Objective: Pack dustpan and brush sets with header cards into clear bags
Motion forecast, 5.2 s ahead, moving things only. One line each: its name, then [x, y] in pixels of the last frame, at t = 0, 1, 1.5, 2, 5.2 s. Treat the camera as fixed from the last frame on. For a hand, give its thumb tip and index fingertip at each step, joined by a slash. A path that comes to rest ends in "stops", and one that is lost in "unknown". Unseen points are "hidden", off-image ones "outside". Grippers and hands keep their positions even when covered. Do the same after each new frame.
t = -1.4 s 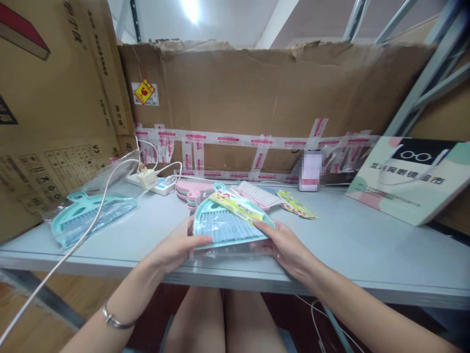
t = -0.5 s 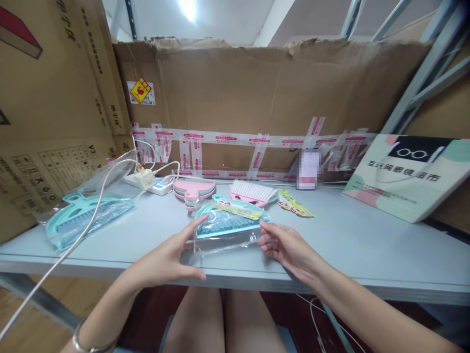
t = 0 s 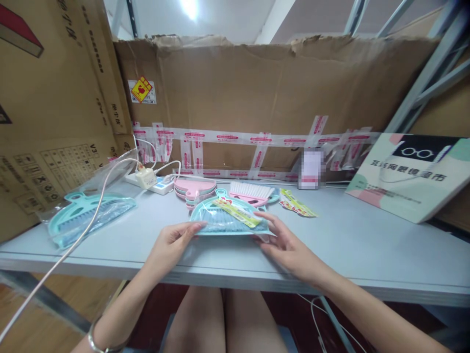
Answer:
bagged teal dustpan and brush set: [228, 217] [237, 182] [232, 186] [234, 194] [373, 215]
left hand: [201, 226]/[207, 226] [211, 200]/[195, 177] unknown
right hand: [257, 247]/[253, 215] [262, 201]/[269, 178] [250, 200]/[249, 189] [246, 213]/[252, 186] [197, 200]/[193, 196]

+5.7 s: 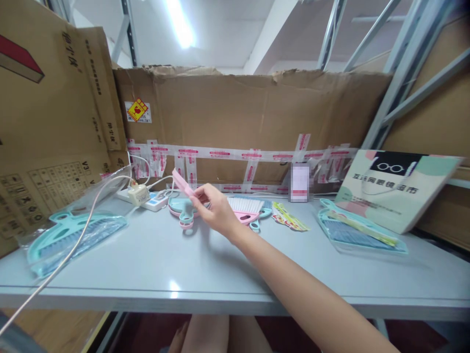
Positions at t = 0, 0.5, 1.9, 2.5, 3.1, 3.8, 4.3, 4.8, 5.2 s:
pink dustpan: [184, 185] [216, 199] [217, 214] [220, 213] [216, 217] [230, 223] [229, 224] [227, 222] [233, 216]
pink brush with white bristles: [245, 211] [245, 211] hidden [285, 184] [233, 215] [231, 221] [230, 221] [228, 217] [234, 210]
right hand: [192, 199]/[194, 202] [253, 147]/[252, 163] unknown

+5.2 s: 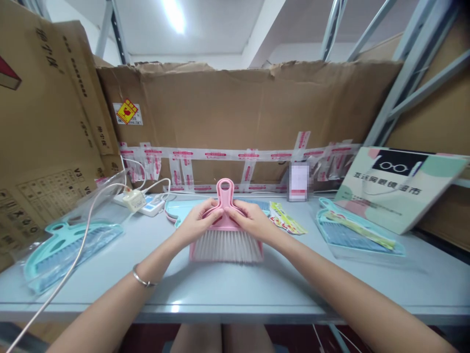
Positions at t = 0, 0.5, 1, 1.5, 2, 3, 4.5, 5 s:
pink dustpan: [225, 230] [228, 232] [224, 232] [226, 233] [228, 240] [222, 233] [225, 226] [222, 207]
pink brush with white bristles: [225, 227] [228, 229] [224, 226] [225, 228] [227, 233] [222, 225] [224, 220] [218, 201]
yellow-green header card: hidden [285, 215] [285, 215] [284, 207] [291, 212] [229, 238] [226, 230] [221, 208]
left hand: [223, 210]/[220, 215] [224, 212]/[224, 215] [221, 210]/[220, 214] [222, 211]/[221, 215] [223, 215]/[223, 219] [219, 214]/[220, 213] [221, 228]/[220, 205] [213, 209]/[210, 193]
right hand: [226, 210]/[225, 216] [227, 211]/[225, 215] [280, 211]/[287, 210] [280, 207]/[286, 211] [285, 208]/[288, 203] [231, 236]/[230, 238] [250, 221]/[244, 231] [240, 218]/[242, 220]

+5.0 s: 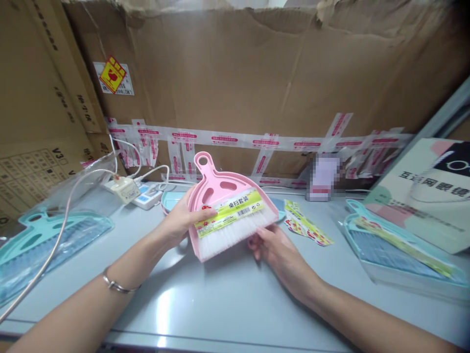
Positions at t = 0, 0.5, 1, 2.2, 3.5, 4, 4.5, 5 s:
pink dustpan: [231, 209] [234, 210] [246, 206] [263, 208] [246, 231] [257, 211] [246, 216] [227, 204]
pink brush with white bristles: [226, 200] [230, 202] [242, 197] [257, 199] [241, 220] [252, 203] [242, 207] [225, 196]
yellow-green header card: [231, 214] [235, 215] [247, 207] [263, 208] [246, 229] [256, 213] [246, 218] [228, 206]
clear plastic bag: [77, 184] [77, 184] hidden [192, 207] [232, 194] [233, 188] [237, 193] [225, 191]
right hand: [256, 226]/[255, 227] [238, 210]/[240, 201] [248, 204]/[250, 202] [264, 204]/[266, 196] [249, 222]/[248, 215] [262, 213]/[263, 204] [251, 217]/[253, 207] [258, 222]/[256, 211]

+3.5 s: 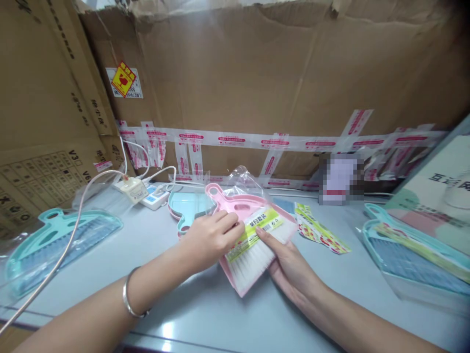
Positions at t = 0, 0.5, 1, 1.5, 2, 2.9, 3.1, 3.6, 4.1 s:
pink dustpan: [253, 235] [266, 215] [253, 220] [234, 207] [239, 212] [240, 197] [240, 197] [239, 200] [248, 198]
pink brush with white bristles: [248, 224] [260, 206] [249, 211] [232, 199] [238, 204] [238, 189] [238, 189] [238, 192] [246, 189]
yellow-green header card: [253, 233] [264, 217] [253, 222] [235, 209] [241, 213] [238, 196] [239, 196] [239, 200] [248, 201]
clear plastic bag: [239, 196] [240, 190] [244, 195] [232, 194] [239, 204] [239, 207] [240, 209] [241, 212] [248, 202]
left hand: [235, 225]/[238, 227] [209, 197]/[199, 188] [243, 232]/[242, 218] [216, 211]/[220, 206] [225, 224]/[227, 205] [221, 211]/[216, 197] [222, 211]/[215, 198] [222, 213]/[215, 194] [223, 213]/[226, 203]
right hand: [257, 226]/[256, 218] [270, 217]/[271, 208] [258, 220]/[260, 210] [266, 227]/[264, 214] [258, 223]/[255, 222] [270, 221]/[265, 197] [284, 242]/[271, 192] [269, 229]/[269, 219] [281, 211]/[288, 228]

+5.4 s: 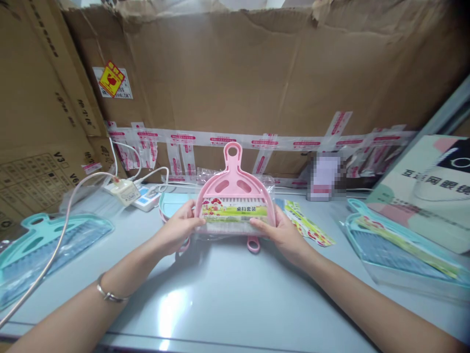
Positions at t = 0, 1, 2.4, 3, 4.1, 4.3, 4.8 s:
pink dustpan: [234, 202] [416, 249] [418, 240] stops
pink brush with white bristles: [234, 195] [409, 239] [409, 230] stops
yellow-green header card: [234, 209] [418, 253] [422, 245] stops
clear plastic bag: [234, 204] [416, 251] [421, 247] stops
teal dustpan: [175, 205] [175, 205] [183, 206] [184, 206] [227, 209] [274, 275] [231, 248]
left hand: [211, 220]/[209, 207] [207, 196]/[208, 200] [187, 235]/[182, 234] [180, 237]/[186, 231] [145, 199]/[128, 223] [187, 234]/[183, 262] [221, 218]/[225, 211]
right hand: [253, 218]/[254, 202] [449, 242]/[456, 241] [318, 212]/[313, 198] [284, 230]/[270, 214] [287, 200]/[284, 175] [256, 233]/[243, 205] [249, 220]/[248, 216]

